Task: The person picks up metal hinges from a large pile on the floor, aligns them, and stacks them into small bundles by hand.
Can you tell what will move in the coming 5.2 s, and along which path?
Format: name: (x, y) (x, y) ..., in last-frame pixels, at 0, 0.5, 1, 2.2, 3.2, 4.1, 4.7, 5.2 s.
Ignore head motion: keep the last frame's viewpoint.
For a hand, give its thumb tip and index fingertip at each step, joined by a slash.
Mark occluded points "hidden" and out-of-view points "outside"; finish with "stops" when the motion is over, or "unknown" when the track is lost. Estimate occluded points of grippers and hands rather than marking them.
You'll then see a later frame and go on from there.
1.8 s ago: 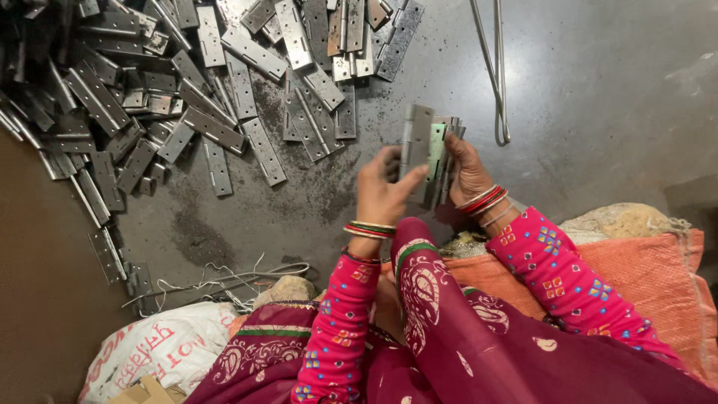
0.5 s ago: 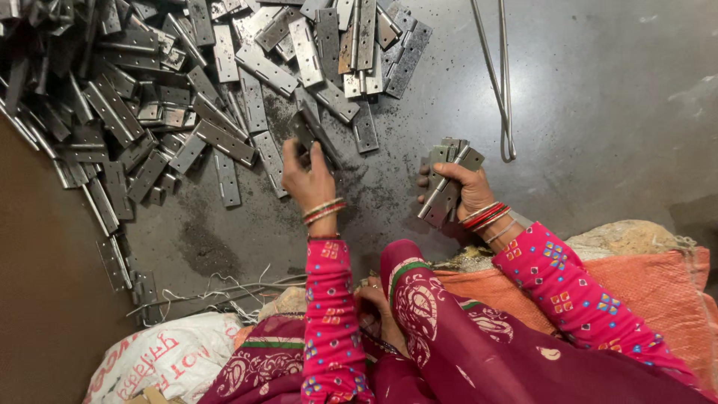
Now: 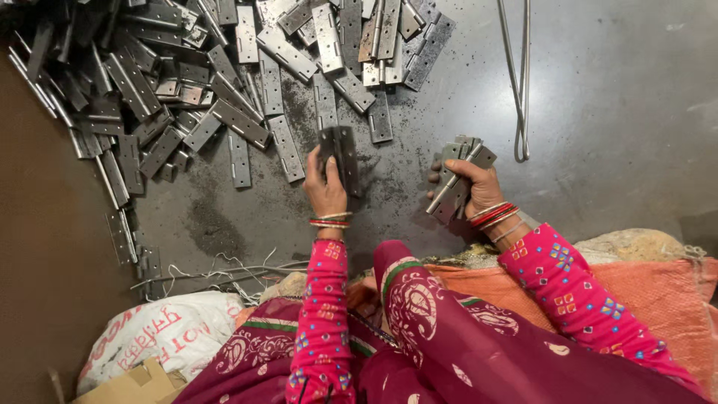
bent wire hook tool: (518, 84) (518, 84) (518, 84) (518, 84) (518, 84) (516, 21) (526, 29) outside
stack of metal hinges: (460, 180) (453, 180) (462, 175) (451, 188) (460, 162) hidden hidden hidden
metal hinge: (339, 159) (381, 168) (450, 166) hidden hidden hidden hidden hidden
left hand: (329, 158)/(319, 145) (389, 162)/(373, 146) (434, 173)/(422, 159) (316, 127)/(313, 124) (465, 173)/(455, 146) (386, 197)/(378, 182) (376, 191)/(366, 176) (393, 187)/(381, 171)
right hand: (451, 162)/(448, 153) (448, 159)/(441, 155) (456, 163)/(436, 160) (446, 175)/(439, 163) (469, 152)/(445, 153) (489, 115)/(509, 105) (556, 72)/(554, 68) (469, 20)/outside

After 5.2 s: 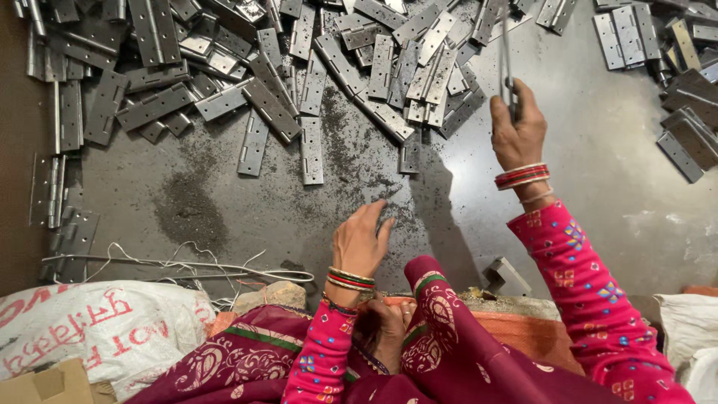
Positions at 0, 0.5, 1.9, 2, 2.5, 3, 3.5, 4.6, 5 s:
bent wire hook tool: (506, 50) (414, 114) (460, 149) (442, 179) (502, 149) (553, 170) (554, 153) stops
metal hinge: hidden hidden hidden hidden (412, 231) (411, 231) (418, 229) (346, 186) (346, 199)
metal hinge: hidden hidden hidden hidden hidden (452, 168) (441, 170) (459, 172) (381, 213)
left hand: (391, 219)/(382, 202) (398, 226)/(389, 206) (400, 234)/(387, 215) (400, 235)/(388, 217) (392, 236)/(378, 216) (405, 235)/(382, 229) (406, 225)/(388, 223) (358, 182)/(360, 188) (379, 196)/(384, 193)
right hand: (488, 101)/(500, 84) (443, 184)/(449, 155) (470, 218)/(482, 183) (466, 255)/(476, 220) (504, 222)/(520, 192) (543, 250)/(565, 222) (452, 186)/(460, 148) (466, 181)/(465, 183) (454, 227)/(462, 201)

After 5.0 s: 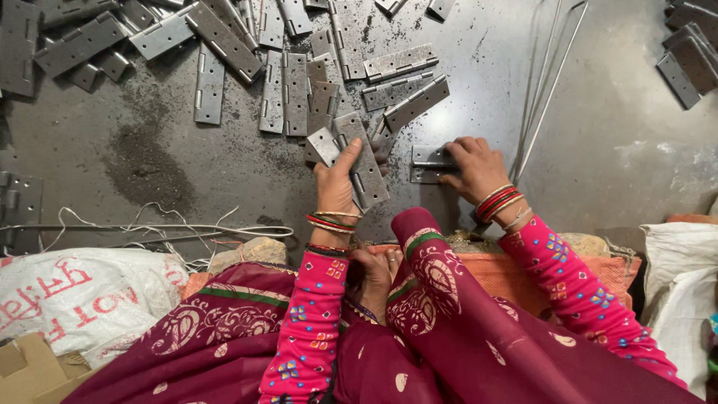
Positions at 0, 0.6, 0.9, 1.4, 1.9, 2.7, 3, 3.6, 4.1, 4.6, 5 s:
stack of metal hinges: (348, 159) (342, 171) (350, 172) (354, 173) (345, 171) (360, 172) (344, 162) (338, 166) (340, 159) (297, 159) (288, 162)
metal hinge: (435, 165) (473, 130) (463, 121) hidden hidden hidden hidden hidden hidden hidden hidden
metal hinge: (416, 103) (416, 103) (416, 103) (398, 115) (416, 125) (352, 133) (331, 145) hidden hidden hidden hidden
metal hinge: (395, 92) (395, 92) (395, 92) (395, 92) (395, 92) (395, 92) (382, 96) (395, 104) (423, 90) hidden hidden
metal hinge: (322, 107) (322, 107) (322, 107) (322, 107) (322, 107) (322, 107) (322, 107) (322, 107) (322, 107) (320, 126) (321, 139)
left hand: (359, 141)/(365, 139) (352, 144)/(354, 146) (357, 140)/(364, 141) (355, 147)/(360, 151) (342, 145)/(345, 148) (344, 138)/(362, 144) (346, 143)/(348, 135) (340, 140)/(341, 138) (333, 134)/(348, 135) (292, 135)/(290, 133) (276, 136)/(275, 137)
right hand: (441, 172)/(448, 144) (468, 151)/(473, 143) (467, 131)/(468, 114) (412, 128)/(402, 105) (432, 133)/(432, 120) (380, 157)/(380, 132) (405, 117)/(401, 99) (419, 97)/(417, 88) (438, 97)/(437, 81) (351, 125)/(322, 110) (346, 116)/(327, 112)

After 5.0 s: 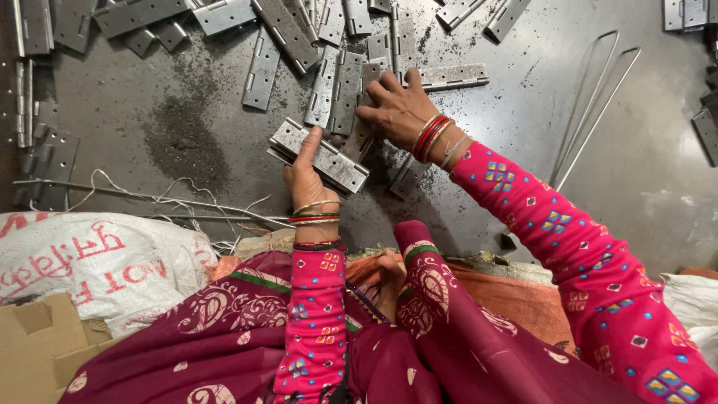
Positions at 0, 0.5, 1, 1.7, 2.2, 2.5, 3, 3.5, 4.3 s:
stack of metal hinges: (319, 157) (311, 156) (341, 158) (424, 188) hidden hidden hidden hidden hidden
metal hinge: (359, 140) (403, 121) (461, 125) hidden hidden hidden hidden hidden hidden
metal hinge: (406, 177) (406, 177) (406, 177) (406, 177) (406, 177) (411, 158) (377, 143) (327, 153) hidden
metal hinge: (452, 76) (452, 76) (452, 76) (452, 76) (452, 76) (452, 76) (429, 79) (433, 93) hidden
left hand: (312, 129)/(309, 130) (309, 129)/(310, 128) (335, 133)/(339, 131) (407, 188)/(383, 165) (376, 185)/(365, 154) (380, 175)/(374, 153) (379, 145)/(371, 136) (318, 147)/(304, 138) (354, 127)/(355, 132)
right hand: (379, 119)/(362, 113) (410, 147)/(414, 140) (428, 150)/(431, 139) (423, 203)/(411, 194) (676, 90)/(710, 93) (480, 118)/(486, 102) (438, 93)/(443, 60) (447, 106)/(449, 101) (388, 125)/(394, 123)

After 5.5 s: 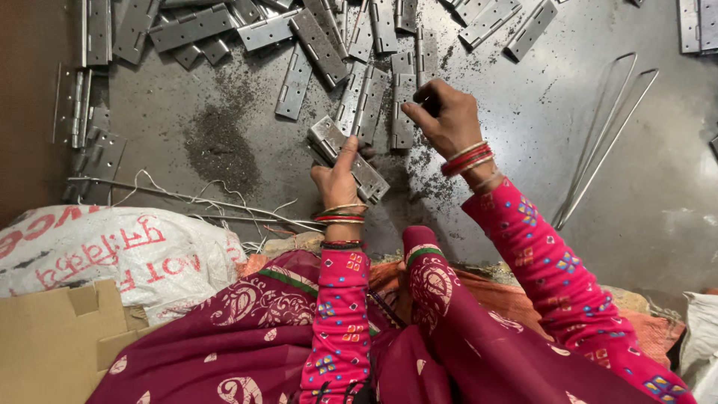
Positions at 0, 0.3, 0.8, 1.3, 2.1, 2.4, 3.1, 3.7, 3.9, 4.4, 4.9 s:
stack of metal hinges: (349, 159) (341, 161) (344, 157) (332, 157) (337, 158) (324, 152) (314, 157) (319, 155) (326, 152) (330, 161) (334, 160)
metal hinge: (403, 110) (400, 99) (402, 91) hidden hidden hidden hidden hidden hidden hidden hidden
metal hinge: (371, 107) (371, 107) (371, 107) (371, 100) (352, 151) (325, 147) hidden hidden hidden hidden hidden
metal hinge: (350, 99) (350, 99) (350, 99) (350, 99) (350, 99) (354, 101) (377, 110) (391, 101) (359, 121) hidden hidden
metal hinge: (403, 63) (403, 63) (403, 63) (403, 63) (403, 63) (403, 63) (403, 63) (403, 63) (403, 63) (409, 78) (414, 78)
left hand: (348, 136)/(335, 148) (337, 138)/(331, 145) (346, 134)/(341, 141) (328, 136)/(325, 138) (336, 145)/(330, 135) (314, 147)/(330, 131) (324, 140)/(319, 135) (325, 140)/(325, 140) (329, 139)/(324, 148) (329, 140)/(334, 138) (336, 140)/(342, 136)
right hand: (402, 107)/(417, 102) (395, 128)/(420, 108) (402, 119)/(418, 116) (357, 117)/(390, 105) (372, 106)/(376, 98) (364, 124)/(362, 108) (380, 132)/(406, 118) (396, 101)/(412, 103) (374, 119)/(382, 122) (407, 106)/(433, 87) (430, 91)/(427, 83)

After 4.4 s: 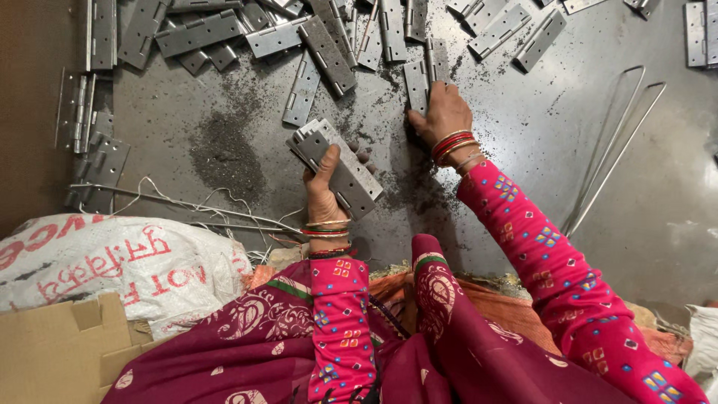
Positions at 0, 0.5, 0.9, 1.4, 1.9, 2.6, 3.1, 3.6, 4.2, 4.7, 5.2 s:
stack of metal hinges: (335, 168) (340, 168) (339, 167) (339, 168) (335, 168) (299, 173) (288, 173) (276, 176) (267, 178) (267, 180) (272, 181)
metal hinge: (416, 86) (425, 88) (439, 101) (337, 173) hidden hidden hidden hidden hidden hidden hidden
metal hinge: (438, 62) (438, 62) (438, 62) (437, 68) (455, 52) (500, 98) (392, 128) (553, 187) (474, 250) (329, 177) (340, 134)
left hand: (336, 148)/(340, 146) (342, 148)/(348, 144) (340, 149)/(344, 142) (332, 161)/(349, 143) (333, 159)/(344, 146) (281, 164)/(299, 140) (272, 158)/(293, 145) (256, 162)/(280, 146) (245, 169)/(268, 149) (243, 169)/(269, 150) (250, 171)/(272, 150)
right hand: (412, 113)/(438, 95) (436, 99)/(434, 92) (446, 107)/(444, 80) (427, 79)/(449, 77) (461, 73)/(472, 76) (497, 116)/(506, 122) (396, 147)/(406, 150) (542, 193)/(561, 195) (497, 240)/(486, 234) (357, 171)/(345, 166) (352, 155)/(362, 148)

